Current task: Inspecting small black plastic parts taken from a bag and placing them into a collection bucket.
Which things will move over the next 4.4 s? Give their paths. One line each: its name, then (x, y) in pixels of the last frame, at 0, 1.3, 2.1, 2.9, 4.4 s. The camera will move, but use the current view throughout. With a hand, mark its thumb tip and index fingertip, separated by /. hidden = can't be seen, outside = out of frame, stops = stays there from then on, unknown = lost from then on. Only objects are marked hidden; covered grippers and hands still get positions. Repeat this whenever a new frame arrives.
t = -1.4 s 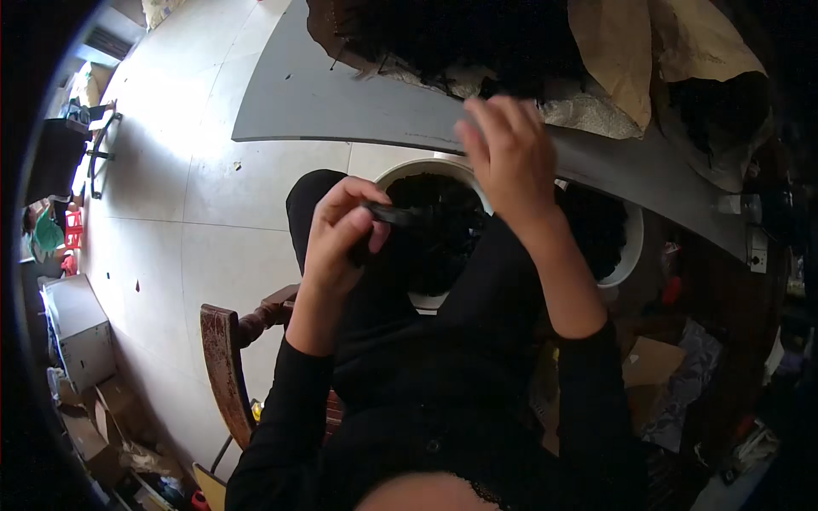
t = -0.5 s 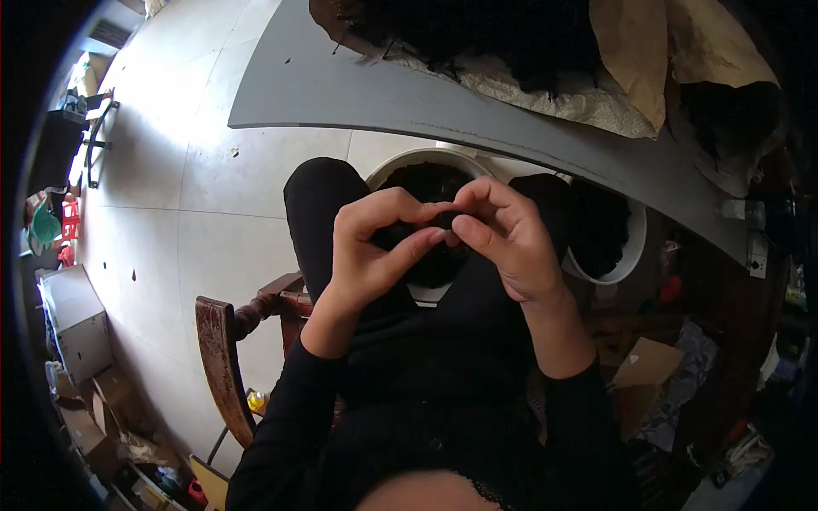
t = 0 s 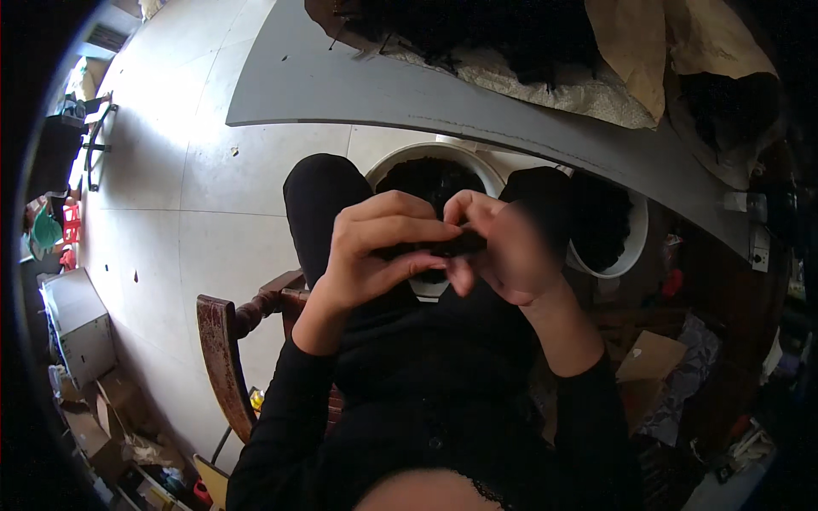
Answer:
small black plastic part: hidden (539, 86) (481, 135) (464, 229) (438, 285)
left hand: (445, 269)/(449, 227) (437, 254)/(453, 218) (459, 134)/(462, 119) (449, 243)/(447, 208) (432, 320)/(433, 271)
right hand: (471, 216)/(449, 226) (540, 97)/(541, 79) (500, 148)/(488, 119) (524, 262)/(477, 205) (450, 284)/(430, 289)

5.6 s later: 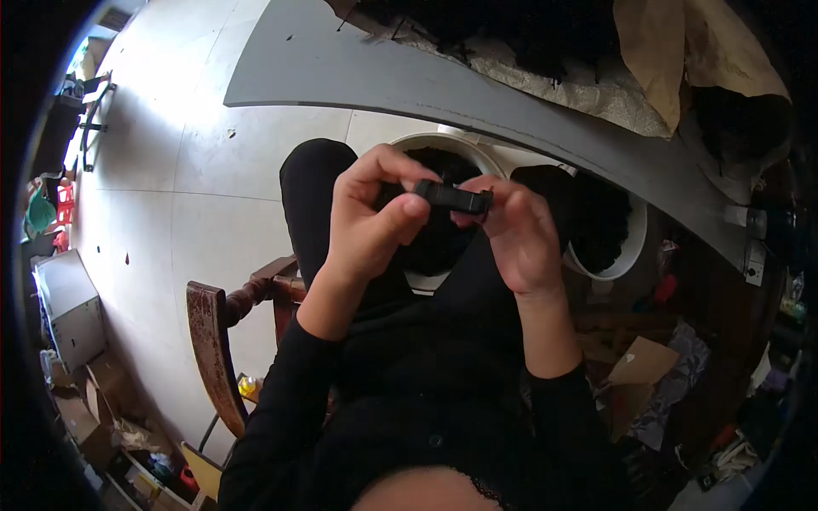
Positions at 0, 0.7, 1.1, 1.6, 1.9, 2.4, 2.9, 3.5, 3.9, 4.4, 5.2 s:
small black plastic part: (452, 198) (438, 311) (461, 213) (464, 221) (457, 215) hidden hidden hidden hidden hidden hidden
small black plastic part: hidden hidden hidden hidden hidden hidden (443, 119) (439, 219) (451, 226) (454, 229) (398, 207)
left hand: (421, 201)/(424, 174) (425, 334)/(429, 299) (447, 225)/(446, 197) (447, 234)/(460, 205) (443, 228)/(452, 199) (392, 188)/(396, 165) (395, 156)/(416, 149) (442, 234)/(442, 203) (448, 243)/(448, 213) (441, 251)/(438, 217) (369, 193)/(396, 196)
right hand: (512, 199)/(479, 176) (436, 328)/(434, 308) (470, 225)/(490, 182) (470, 232)/(472, 211) (475, 210)/(469, 203) (437, 123)/(443, 127) (461, 155)/(464, 160) (447, 223)/(462, 197) (463, 213)/(468, 212) (489, 208)/(451, 216) (564, 70)/(564, 61)

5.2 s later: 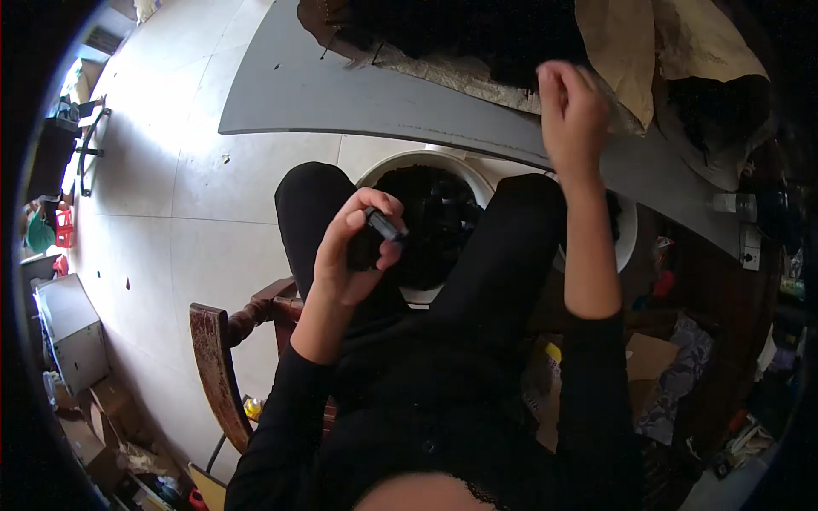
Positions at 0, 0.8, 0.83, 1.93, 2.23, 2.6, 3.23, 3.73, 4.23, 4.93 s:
small black plastic part: hidden (445, 173) (447, 181) (448, 240) (445, 252) (431, 320) hidden hidden hidden hidden
small black plastic part: hidden hidden hidden hidden hidden hidden (499, 80) (440, 227) (435, 217) (437, 266)
left hand: (355, 214)/(382, 214) (444, 192)/(433, 173) (439, 196)/(430, 176) (441, 254)/(440, 209) (451, 271)/(434, 231) (428, 340)/(428, 304) (397, 202)/(396, 160) (434, 244)/(434, 211) (432, 234)/(436, 194) (436, 303)/(418, 258)
right hand: (535, 79)/(535, 71) (461, 185)/(476, 165) (455, 196)/(477, 173) (483, 214)/(447, 216) (489, 215)/(458, 224) (439, 329)/(420, 323) (507, 112)/(504, 104) (450, 248)/(448, 198) (460, 212)/(452, 205) (468, 249)/(444, 254)

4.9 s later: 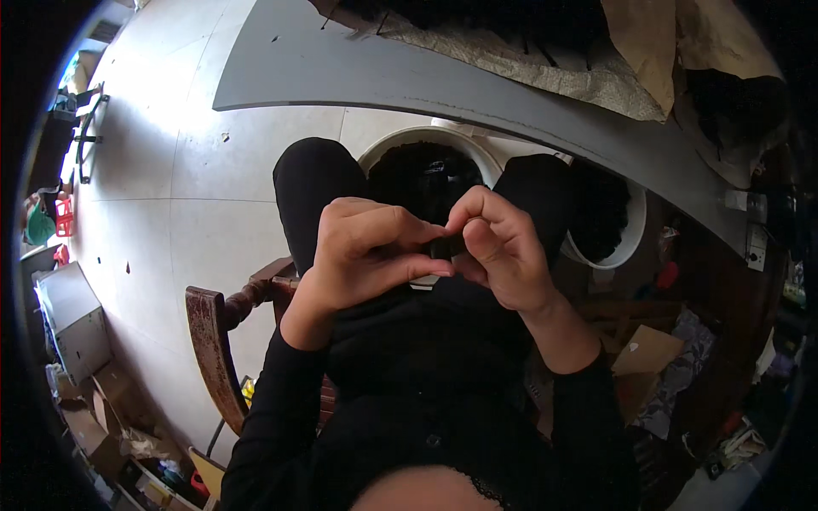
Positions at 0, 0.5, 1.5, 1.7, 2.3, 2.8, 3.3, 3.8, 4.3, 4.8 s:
small black plastic part: (446, 247) (430, 287) hidden hidden hidden hidden hidden hidden hidden hidden
small black plastic part: hidden hidden (468, 51) (533, 28) (418, 193) (422, 205) (431, 211) (421, 278) (379, 211) hidden
left hand: (444, 287)/(425, 238) (429, 300)/(423, 266) (383, 168)/(392, 161) (399, 161)/(403, 122) (422, 211)/(420, 180) (424, 218)/(420, 191) (428, 247)/(409, 207) (411, 303)/(413, 265) (367, 203)/(380, 204) (413, 139)/(420, 112)
right hand: (481, 229)/(453, 235) (444, 294)/(424, 284) (465, 68)/(462, 39) (523, 44)/(529, 20) (448, 210)/(440, 184) (434, 203)/(440, 194) (501, 193)/(432, 196) (426, 294)/(418, 285) (495, 28)/(499, 12) (515, 93)/(498, 108)

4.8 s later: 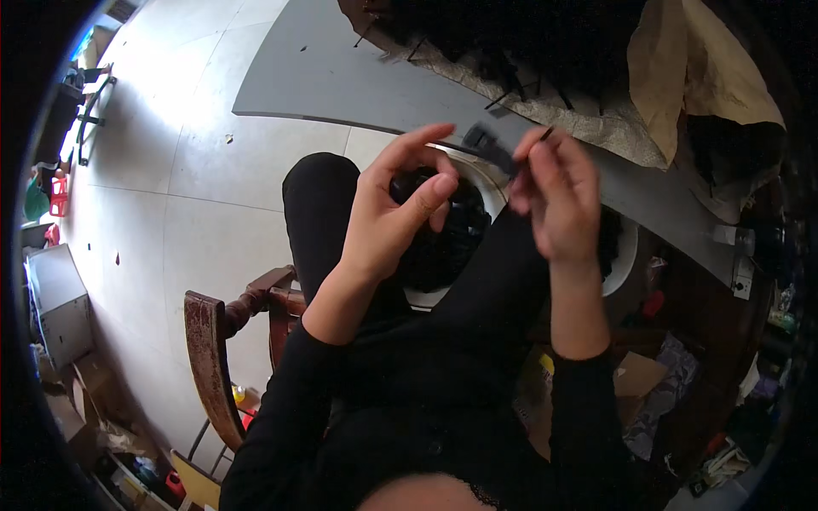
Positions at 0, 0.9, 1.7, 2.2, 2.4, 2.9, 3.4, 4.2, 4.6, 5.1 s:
small black plastic part: (492, 147) (455, 245) (473, 254) (461, 276) (463, 280) (446, 315) (415, 236) hidden hidden hidden
small black plastic part: hidden hidden hidden hidden hidden hidden hidden (459, 240) (459, 246) (468, 256)
left hand: (446, 174)/(451, 147) (452, 258)/(450, 227) (457, 278)/(456, 242) (457, 304)/(439, 266) (455, 309)/(436, 270) (439, 335)/(431, 304) (394, 225)/(408, 215) (452, 253)/(457, 227) (448, 255)/(452, 232) (452, 276)/(450, 245)
right hand: (544, 142)/(525, 153) (485, 258)/(465, 233) (500, 227)/(467, 238) (488, 254)/(467, 266) (494, 263)/(459, 271) (459, 326)/(439, 320) (504, 112)/(499, 94) (471, 243)/(472, 236) (472, 238)/(477, 238) (521, 234)/(471, 246)

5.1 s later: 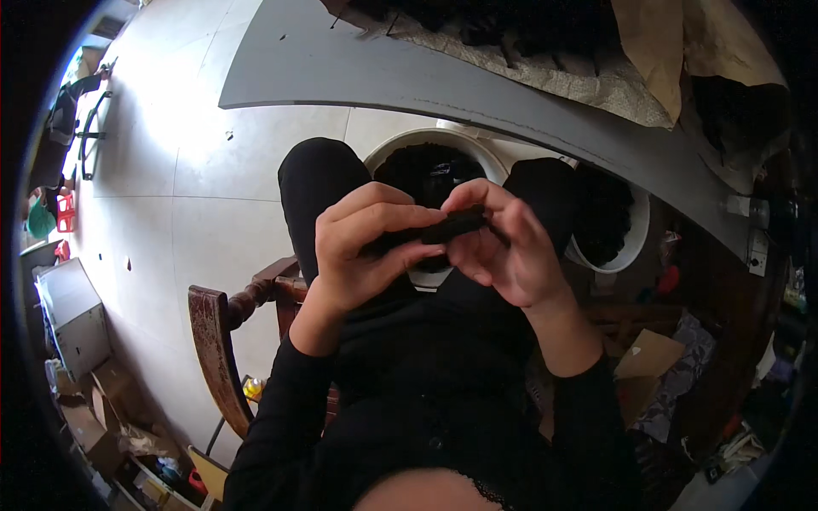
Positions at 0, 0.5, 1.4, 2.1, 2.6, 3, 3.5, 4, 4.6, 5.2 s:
small black plastic part: (454, 226) (444, 292) hidden hidden hidden hidden hidden hidden hidden hidden
small black plastic part: hidden hidden (479, 76) (457, 194) (454, 206) (452, 228) (433, 291) (405, 222) hidden hidden
small black plastic part: hidden hidden hidden hidden hidden hidden hidden hidden (465, 108) (453, 203)
left hand: (440, 250)/(434, 216) (431, 305)/(438, 284) (415, 171)/(423, 150) (439, 208)/(442, 185) (448, 221)/(450, 194) (443, 253)/(437, 211) (426, 310)/(424, 277) (409, 255)/(400, 223) (406, 158)/(425, 150) (433, 217)/(430, 185)
right hand: (506, 197)/(458, 217) (449, 304)/(433, 295) (483, 83)/(492, 61) (486, 201)/(486, 168) (471, 199)/(469, 190) (487, 191)/(439, 201) (446, 299)/(430, 290) (422, 200)/(412, 187) (451, 122)/(456, 90) (501, 227)/(459, 185)

